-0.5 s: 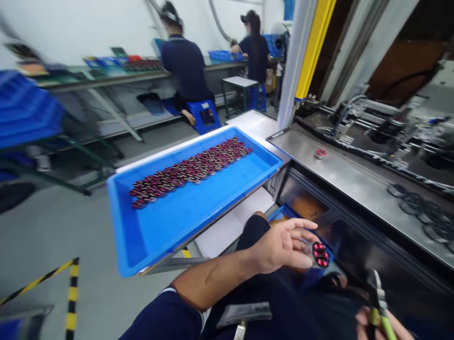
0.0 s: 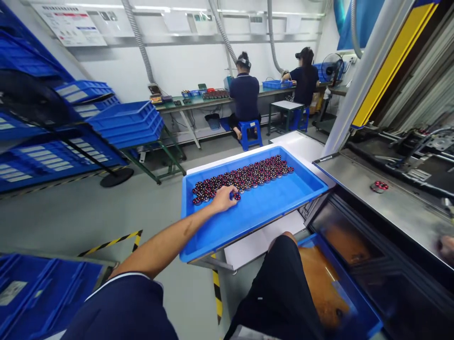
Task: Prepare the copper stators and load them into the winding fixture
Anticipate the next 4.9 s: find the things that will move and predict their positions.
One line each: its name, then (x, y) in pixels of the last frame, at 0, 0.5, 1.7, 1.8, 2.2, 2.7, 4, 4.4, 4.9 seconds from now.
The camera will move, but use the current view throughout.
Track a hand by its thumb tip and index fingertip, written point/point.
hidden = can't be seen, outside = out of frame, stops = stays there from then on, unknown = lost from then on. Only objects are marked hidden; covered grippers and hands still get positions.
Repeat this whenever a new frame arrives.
copper-wound stator: (379, 187) (379, 187) (400, 199) (415, 225) outside outside outside outside outside
green and black cutting pliers: hidden (446, 231) (432, 224) stops
left hand: (241, 194)/(240, 190) (238, 193)/(236, 189) (419, 215)/(422, 186) (425, 245)/(424, 202) outside outside outside outside outside

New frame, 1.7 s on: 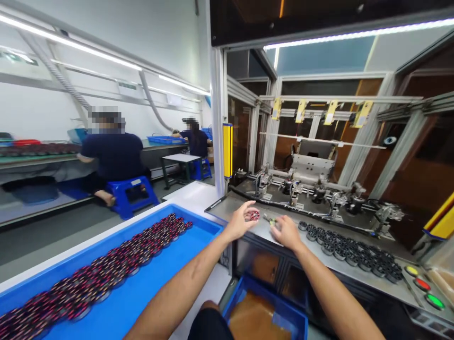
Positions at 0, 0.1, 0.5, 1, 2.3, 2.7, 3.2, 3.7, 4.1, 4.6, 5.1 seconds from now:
copper-wound stator: (253, 216) (256, 231) (267, 311) (274, 313) (280, 318) (281, 318) (282, 325) (279, 327) (274, 320) (276, 330) (278, 332)
left hand: (259, 223)/(256, 205) (258, 241)/(252, 216) (268, 328)/(254, 283) (280, 329)/(262, 282) outside/(274, 289) outside/(280, 300) outside/(287, 305) outside/(283, 307) (285, 339)/(278, 302) outside/(282, 308) outside/(284, 311)
right hand: (272, 223)/(274, 219) (272, 226)/(275, 220) (277, 313)/(280, 336) outside outside/(302, 335) (297, 318)/(299, 332) (293, 330)/(296, 329) (290, 327)/(294, 316) (293, 325)/(291, 320) (294, 330)/(291, 338) outside/(292, 325)

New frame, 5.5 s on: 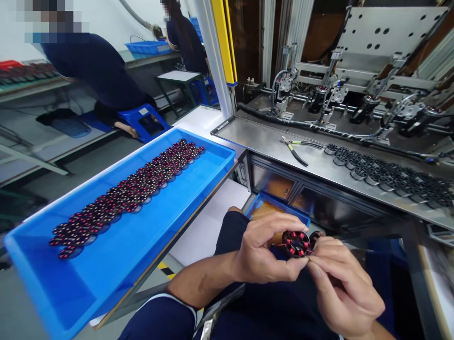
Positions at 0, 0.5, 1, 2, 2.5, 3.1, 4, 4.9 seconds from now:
copper-wound stator: (297, 245) (307, 253) (312, 252) (309, 237) (315, 248) (311, 252) (316, 258) (315, 254)
left hand: (307, 262)/(309, 230) (316, 283)/(318, 245) (326, 289)/(323, 240) (296, 254)/(306, 237) (308, 257)/(308, 241) (317, 283)/(317, 240) (310, 255)/(319, 254) (288, 236)/(304, 219)
right hand: (313, 264)/(310, 267) (313, 270)/(314, 263) (328, 261)/(328, 265) (326, 244)/(324, 249) (331, 256)/(330, 256) (320, 243)/(318, 266) (335, 262)/(330, 263) (332, 254)/(328, 261)

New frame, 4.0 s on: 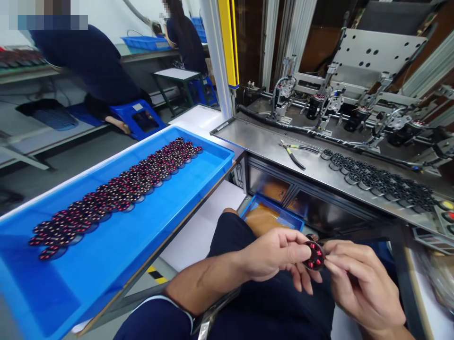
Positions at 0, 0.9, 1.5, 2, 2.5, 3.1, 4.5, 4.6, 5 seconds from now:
copper-wound stator: (314, 256) (313, 252) (305, 263) (300, 245) (311, 237) (315, 239) (314, 242) (311, 243) (307, 238)
left hand: (309, 253)/(315, 253) (289, 234)/(303, 219) (289, 245)/(310, 243) (282, 238)/(289, 215) (304, 262)/(299, 219) (318, 268)/(304, 221) (318, 276)/(313, 225) (320, 270)/(317, 231) (315, 260)/(318, 228)

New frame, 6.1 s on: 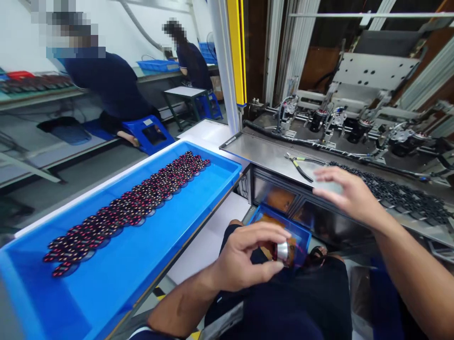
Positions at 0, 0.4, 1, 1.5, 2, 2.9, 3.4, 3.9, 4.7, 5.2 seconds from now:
copper-wound stator: (281, 251) (258, 224) (270, 223) (300, 237) (299, 238) (293, 242) (295, 242) stops
green and black cutting pliers: (299, 163) (299, 163) (328, 250) (320, 283) (320, 280) (315, 277) (315, 270) (315, 273) hidden hidden
left hand: (282, 270)/(287, 243) (260, 231)/(261, 218) (276, 228)/(275, 214) (311, 254)/(304, 228) (310, 255)/(304, 229) (296, 249)/(300, 236) (298, 251)/(302, 238) (299, 256)/(304, 245) (295, 252)/(308, 240) (294, 252)/(304, 237)
right hand: (313, 189)/(314, 184) (295, 171)/(299, 160) (317, 267)/(316, 240) (313, 300)/(313, 265) (315, 293)/(312, 262) (316, 291)/(308, 260) (317, 286)/(311, 255) (318, 288)/(310, 256) unknown

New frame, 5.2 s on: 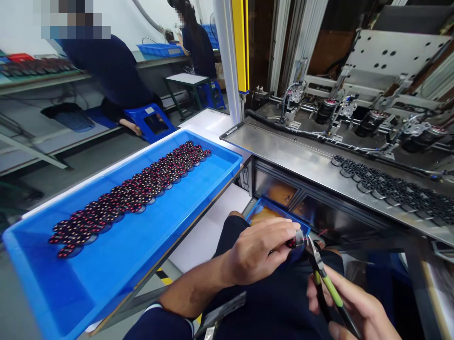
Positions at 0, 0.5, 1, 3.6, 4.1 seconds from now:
copper-wound stator: (296, 239) (292, 237) (275, 230) (153, 185) hidden
green and black cutting pliers: hidden (322, 277) (329, 238) (288, 155) (288, 155)
left hand: (292, 247)/(304, 233) (286, 242)/(299, 227) (268, 247)/(269, 201) (165, 188)/(163, 179) outside

